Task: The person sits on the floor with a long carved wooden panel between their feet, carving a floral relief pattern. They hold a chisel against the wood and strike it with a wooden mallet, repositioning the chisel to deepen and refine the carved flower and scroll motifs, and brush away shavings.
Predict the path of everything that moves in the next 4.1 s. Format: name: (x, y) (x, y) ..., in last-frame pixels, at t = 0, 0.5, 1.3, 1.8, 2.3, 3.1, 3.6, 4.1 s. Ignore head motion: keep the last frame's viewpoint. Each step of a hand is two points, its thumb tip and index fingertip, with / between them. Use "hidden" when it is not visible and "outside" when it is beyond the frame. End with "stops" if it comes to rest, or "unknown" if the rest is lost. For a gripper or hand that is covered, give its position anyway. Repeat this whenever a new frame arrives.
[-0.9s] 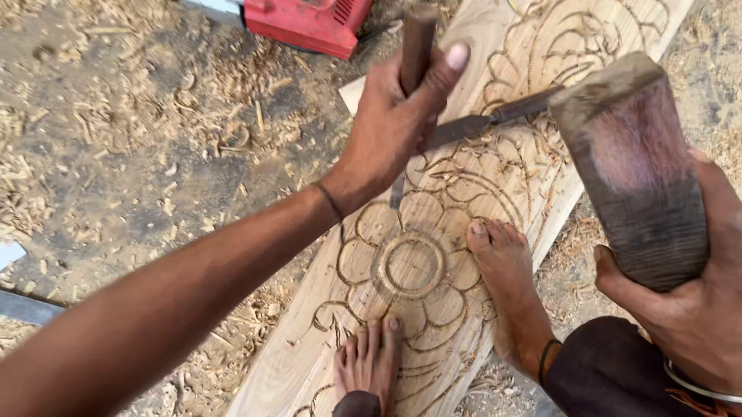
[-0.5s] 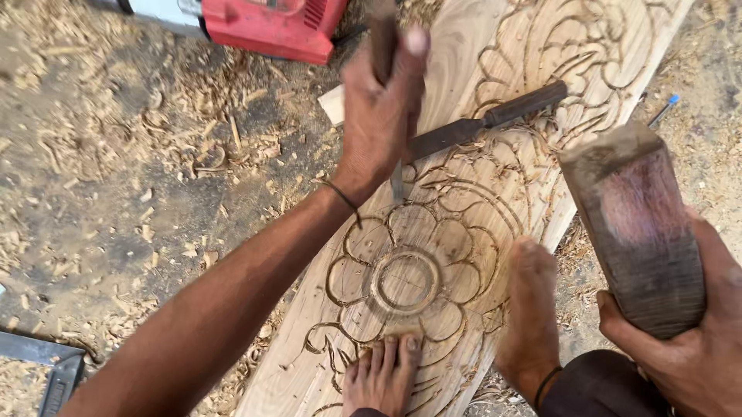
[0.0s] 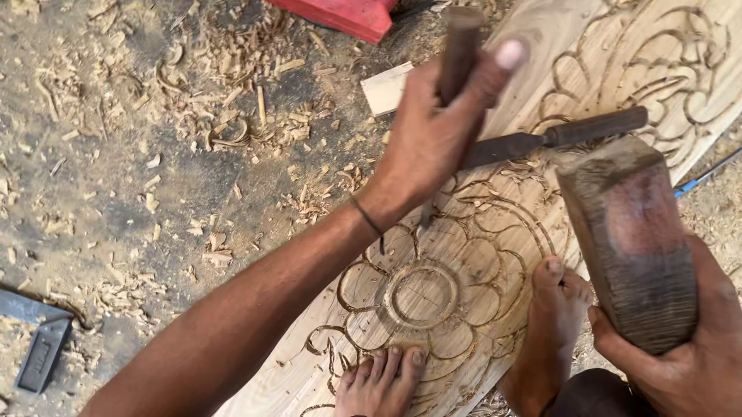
narrow chisel with brown wooden handle: (451, 93) (547, 90) (503, 82) (474, 82) (475, 98) (443, 122) (441, 85) (446, 83)
dark wooden block mallet: (632, 243) (700, 41) outside outside outside (701, 53) (722, 27) outside
left hand: (512, 57)/(491, 104) (617, 82)/(556, 124) (568, 62)/(528, 103) (535, 50)/(501, 92) (530, 74)/(506, 103) (510, 99)/(480, 129) (505, 52)/(477, 91) (503, 52)/(467, 98)
right hand: (598, 320)/(646, 260) (610, 130)/(644, 59) (601, 93)/(630, 8) (595, 99)/(623, 4) (603, 116)/(631, 17) (604, 116)/(633, 10) (609, 117)/(641, 3) (602, 92)/outside

